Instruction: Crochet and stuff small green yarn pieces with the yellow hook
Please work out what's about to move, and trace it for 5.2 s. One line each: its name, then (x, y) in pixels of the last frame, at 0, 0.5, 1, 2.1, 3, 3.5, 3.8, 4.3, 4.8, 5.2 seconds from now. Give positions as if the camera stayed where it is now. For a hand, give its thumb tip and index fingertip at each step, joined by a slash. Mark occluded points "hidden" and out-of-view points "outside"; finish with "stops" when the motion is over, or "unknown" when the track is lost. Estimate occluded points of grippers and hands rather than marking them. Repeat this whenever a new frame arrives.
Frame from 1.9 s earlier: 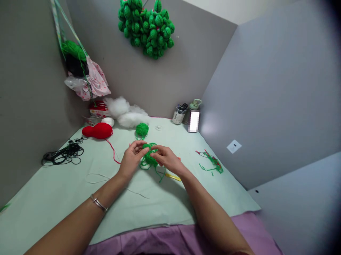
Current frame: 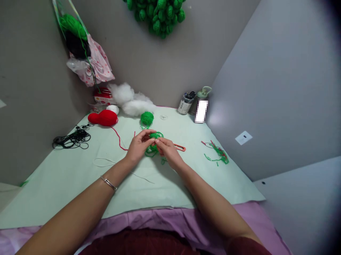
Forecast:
small green crocheted piece: (153, 137) (151, 141) (135, 131) (138, 141) (138, 141) (138, 140) (137, 140) (137, 140) (140, 138) (141, 137)
small tuft of white stuffing: hidden hidden hidden (131, 110) (137, 120) (144, 129) (145, 132) (147, 135) stops
left hand: (156, 139)/(155, 133) (155, 140)/(154, 137) (136, 134)/(137, 131) (134, 109)/(133, 107) (132, 113)/(132, 113) (143, 126)/(143, 131) (139, 133)/(141, 135) (140, 142)/(141, 138) (145, 140)/(145, 135) (143, 140)/(144, 133)
right hand: (154, 139)/(155, 147) (148, 144)/(150, 153) (156, 129)/(156, 132) (131, 113)/(132, 109) (129, 116)/(122, 111) (145, 127)/(140, 126) (142, 140)/(136, 131) (150, 135)/(144, 134) (142, 137)/(141, 136) (141, 137)/(143, 137)

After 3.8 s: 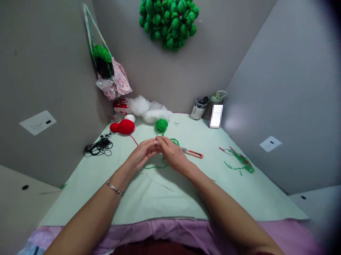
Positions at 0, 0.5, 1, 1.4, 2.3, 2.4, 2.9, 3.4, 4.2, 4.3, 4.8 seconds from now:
small green crocheted piece: (154, 148) (153, 148) (156, 146) (158, 145) (156, 144) (157, 144) (161, 141) (162, 141) (159, 141) (158, 140) (160, 146)
small tuft of white stuffing: (163, 140) (164, 143) (163, 144) (164, 143) (158, 148) (159, 149) (155, 143) (144, 142) (151, 152) (150, 152) (148, 158)
left hand: (158, 141)/(159, 143) (157, 149)/(157, 146) (163, 147)/(162, 142) (161, 147)/(161, 141) (160, 147)/(154, 141) (161, 148)/(156, 143) (158, 143)/(154, 138) (146, 141)/(145, 135) (158, 142)/(155, 140) (156, 140)/(154, 139) (162, 147)/(161, 147)
right hand: (160, 148)/(153, 139) (167, 142)/(161, 142) (160, 145)/(159, 144) (159, 145)/(161, 145) (159, 147)/(158, 148) (160, 147)/(159, 148) (164, 143)/(161, 140) (168, 141)/(165, 140) (156, 145)/(156, 141) (157, 144)/(159, 147) (159, 145)/(159, 142)

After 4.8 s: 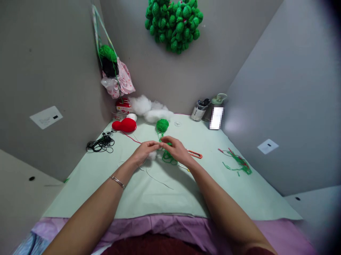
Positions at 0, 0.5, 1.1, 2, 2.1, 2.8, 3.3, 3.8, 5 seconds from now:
small green crocheted piece: (161, 145) (152, 148) (155, 145) (157, 139) (157, 140) (154, 140) (152, 140) (154, 141) (157, 144)
small tuft of white stuffing: (149, 155) (146, 146) (149, 141) (155, 144) (154, 144) (151, 143) (152, 143) (152, 143) (160, 145)
left hand: (164, 146)/(162, 145) (150, 135)/(151, 134) (155, 137)/(152, 136) (160, 140)/(158, 137) (160, 141)/(159, 137) (158, 140)/(156, 139) (156, 139)/(154, 138) (157, 141)/(155, 139) (159, 146)/(161, 144)
right hand: (160, 144)/(161, 140) (152, 150)/(154, 152) (156, 146)/(161, 149) (157, 143)/(160, 147) (156, 144)/(160, 149) (153, 148)/(154, 154) (150, 152)/(153, 157) (157, 144)/(157, 148) (162, 146)/(163, 153)

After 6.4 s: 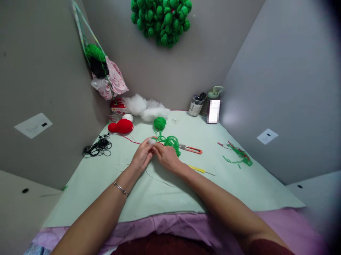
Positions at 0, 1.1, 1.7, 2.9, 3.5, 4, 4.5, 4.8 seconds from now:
right hand: (153, 149)/(151, 151) (158, 146)/(160, 154) (150, 149)/(149, 155) (149, 149)/(149, 154) (155, 145)/(157, 141) (156, 144)/(161, 149) (153, 148)/(152, 150) (155, 145)/(157, 151)

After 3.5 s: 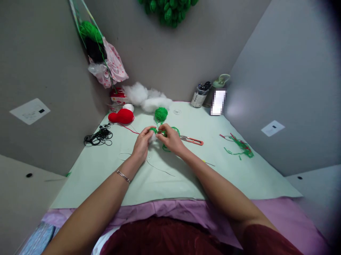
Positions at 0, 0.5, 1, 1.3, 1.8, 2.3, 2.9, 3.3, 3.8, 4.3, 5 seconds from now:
right hand: (156, 135)/(159, 131) (158, 134)/(163, 139) (155, 139)/(153, 140) (156, 135)/(158, 141) (157, 133)/(162, 139) (157, 135)/(159, 140) (153, 137)/(156, 143) (156, 130)/(163, 137) (156, 133)/(163, 139) (153, 140)/(154, 142) (158, 133)/(164, 139)

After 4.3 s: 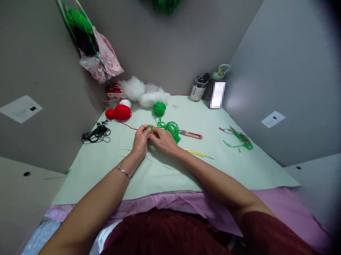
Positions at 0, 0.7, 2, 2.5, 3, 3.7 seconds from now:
left hand: (151, 124)/(152, 124) (158, 129)/(156, 125) (153, 127)/(150, 125) (155, 127)/(152, 125) (154, 125)/(153, 126) (147, 123)/(148, 122)
right hand: (151, 135)/(153, 138) (156, 128)/(162, 134) (151, 132)/(152, 136) (154, 131)/(155, 135) (155, 130)/(157, 134) (151, 133)/(150, 135)

